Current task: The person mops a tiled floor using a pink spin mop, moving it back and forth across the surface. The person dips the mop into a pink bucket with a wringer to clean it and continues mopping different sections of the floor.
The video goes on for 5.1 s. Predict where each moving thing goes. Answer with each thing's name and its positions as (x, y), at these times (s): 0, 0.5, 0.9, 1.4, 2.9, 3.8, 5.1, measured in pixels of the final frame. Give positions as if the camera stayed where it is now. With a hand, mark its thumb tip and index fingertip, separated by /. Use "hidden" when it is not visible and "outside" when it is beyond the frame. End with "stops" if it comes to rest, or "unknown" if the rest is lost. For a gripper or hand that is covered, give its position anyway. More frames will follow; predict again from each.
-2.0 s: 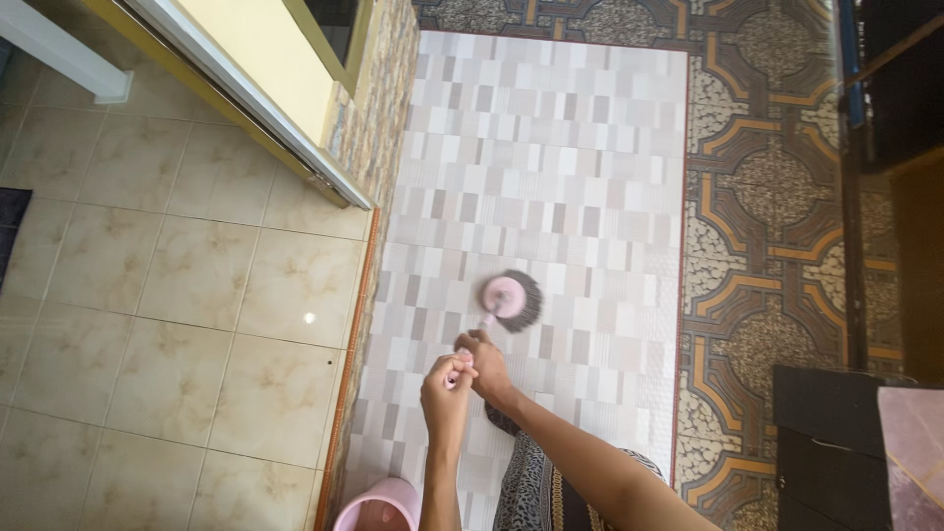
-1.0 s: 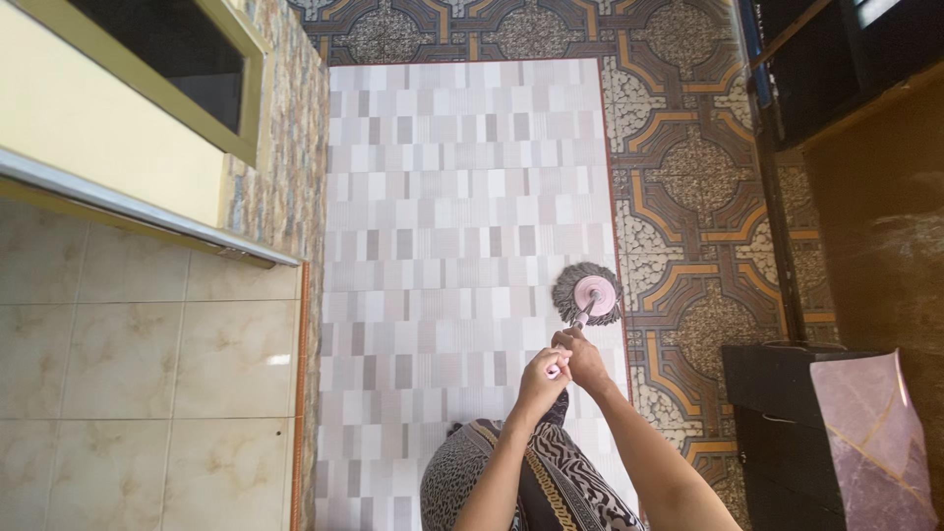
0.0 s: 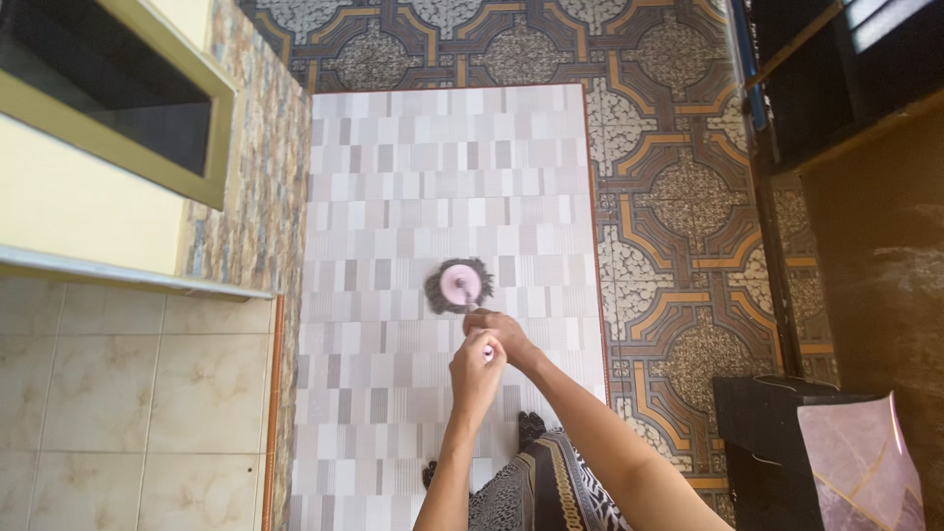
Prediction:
pink spin mop: (460, 286) (581, 258) (491, 317) (297, 394) (329, 530) outside outside
left hand: (498, 349)/(496, 349) (560, 341)/(558, 343) (449, 403)/(446, 406) (315, 491)/(312, 494) outside outside outside
right hand: (471, 338)/(470, 332) (546, 321)/(547, 312) (443, 385)/(446, 374) (311, 468)/(312, 460) outside outside outside

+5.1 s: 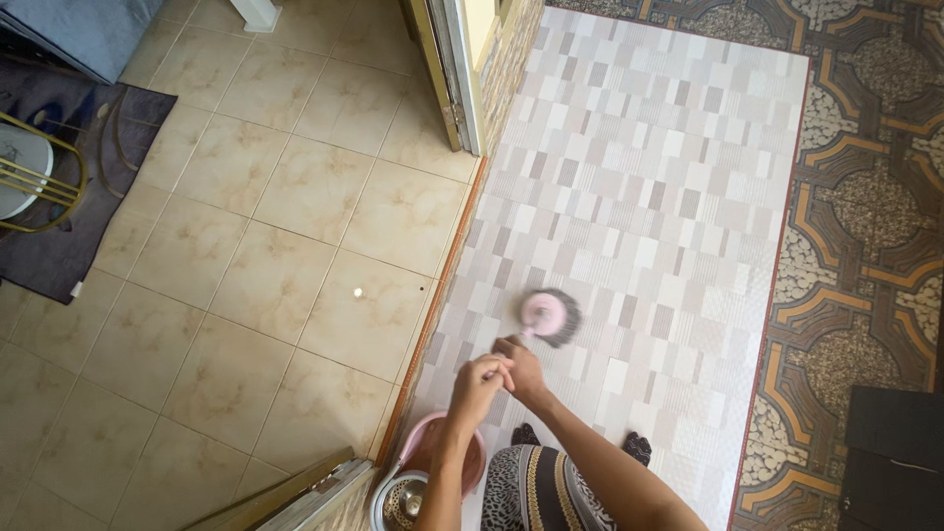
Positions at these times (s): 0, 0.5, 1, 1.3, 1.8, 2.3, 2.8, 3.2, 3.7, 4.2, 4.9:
pink spin mop: (541, 316) (488, 300) (723, 299) (793, 289) (673, 240) (716, 225) (811, 201) (698, 156) (738, 153) (847, 154) (702, 119)
left hand: (497, 379)/(505, 388) (508, 363)/(510, 361) (710, 379)/(715, 377) (750, 378)/(771, 375) (702, 315)/(709, 315) (754, 287)/(758, 292) (726, 267)/(750, 260) (717, 172)/(728, 161) (771, 174)/(795, 160) (806, 177)/(828, 164) (755, 164)/(767, 157)
right hand: (493, 364)/(495, 356) (480, 356)/(482, 347) (673, 362)/(676, 354) (730, 351)/(728, 345) (645, 308)/(645, 302) (695, 282)/(695, 283) (713, 262)/(713, 253) (650, 215)/(649, 209) (703, 214)/(704, 207) (758, 212)/(757, 206) (688, 193)/(687, 191)

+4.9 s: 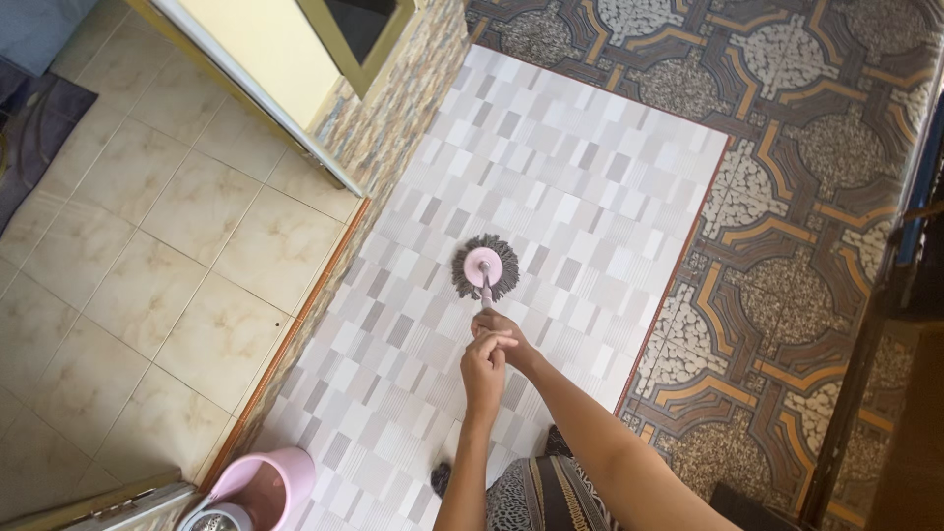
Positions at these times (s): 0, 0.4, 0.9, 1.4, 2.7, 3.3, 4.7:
pink spin mop: (484, 270) (525, 363) (339, 407) (232, 440) (325, 469) outside outside
left hand: (497, 346)/(510, 341) (473, 393)/(487, 395) (303, 472)/(313, 470) (201, 521)/(208, 512) (288, 523)/(297, 517) outside outside
right hand: (478, 336)/(479, 333) (482, 395)/(485, 388) (332, 450)/(333, 439) (254, 502)/(256, 488) (326, 496)/(334, 484) outside outside

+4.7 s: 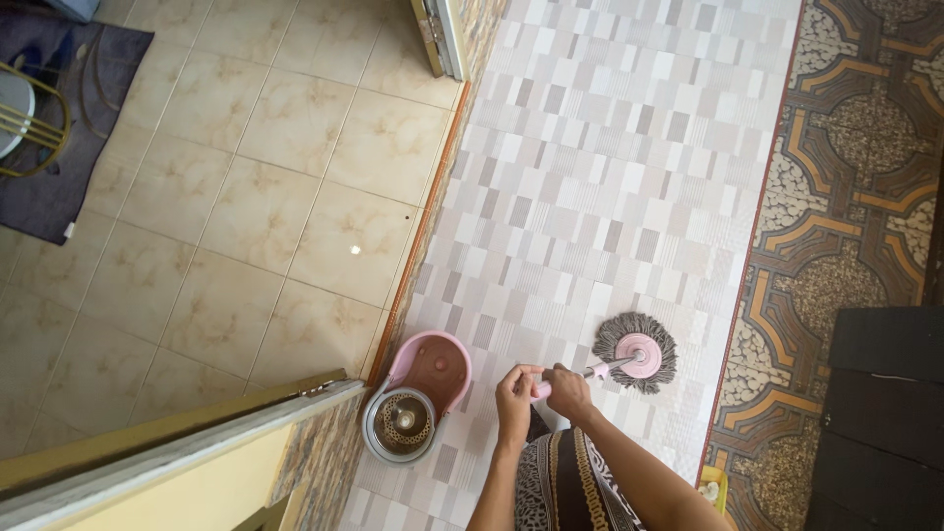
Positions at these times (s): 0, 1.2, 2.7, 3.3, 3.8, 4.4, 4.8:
pink spin mop: (633, 357) (700, 268) (798, 177) (790, 263) (595, 336) (754, 381) (752, 390)
left hand: (530, 373)/(542, 372) (688, 297)/(702, 291) (836, 219)/(853, 213) (746, 310)/(767, 316) (606, 372)/(623, 370) (738, 436)/(766, 442) (703, 436)/(719, 442)
right hand: (553, 393)/(543, 382) (640, 310)/(645, 305) (748, 228)/(745, 223) (694, 305)/(697, 296) (550, 357)/(548, 348) (690, 403)/(692, 397) (655, 405)/(658, 400)

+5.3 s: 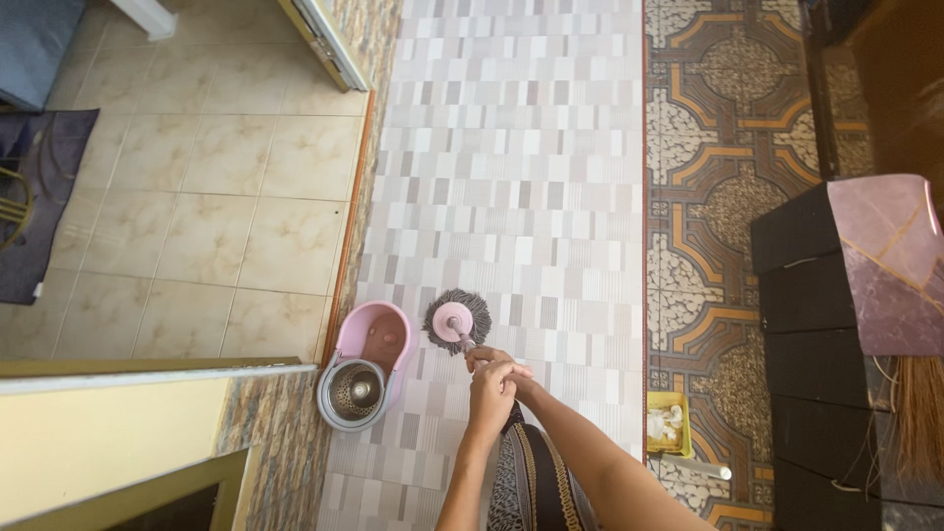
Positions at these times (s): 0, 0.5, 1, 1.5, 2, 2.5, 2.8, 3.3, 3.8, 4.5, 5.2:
pink spin mop: (454, 323) (517, 345) (393, 323) (322, 290) (255, 269) (267, 347) (298, 337) (311, 298) (349, 237) (341, 177) (353, 256)
pink bucket with wringer: (366, 366) (366, 366) (366, 366) (366, 366) (366, 366) (366, 366) (342, 320) (358, 284) (388, 225) (400, 167) (415, 186)
left hand: (509, 380)/(526, 372) (493, 387)/(507, 372) (371, 371)/(383, 360) (288, 323)/(287, 305) (119, 249)/(89, 211) (182, 304)/(162, 273) (229, 310)/(214, 284) (244, 275)/(227, 254) (281, 229)/(269, 213) (233, 195)/(201, 176) (375, 258)/(366, 246)
right hand: (472, 370)/(473, 368) (493, 382)/(493, 368) (382, 367)/(381, 355) (326, 332)/(326, 327) (228, 302)/(219, 282) (233, 363)/(211, 353) (272, 354)/(261, 348) (296, 317)/(276, 314) (331, 267)/(313, 257) (313, 244)/(303, 238) (383, 281)/(374, 276)

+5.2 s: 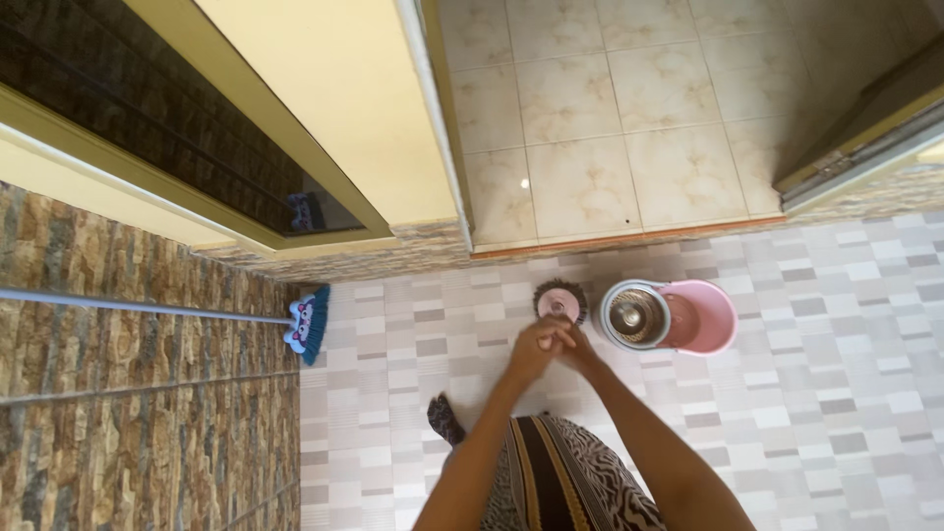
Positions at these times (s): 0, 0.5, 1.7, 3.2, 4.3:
pink spin mop: (558, 305) (440, 291) (487, 274) (573, 276) (535, 287)
left hand: (562, 343)/(572, 331) (401, 348)/(404, 345) (455, 319)/(453, 321) (524, 321)/(525, 323) (519, 321)/(519, 325)
right hand: (540, 334)/(543, 321) (406, 343)/(409, 336) (461, 318)/(464, 313) (519, 316)/(522, 311) (498, 315)/(505, 310)

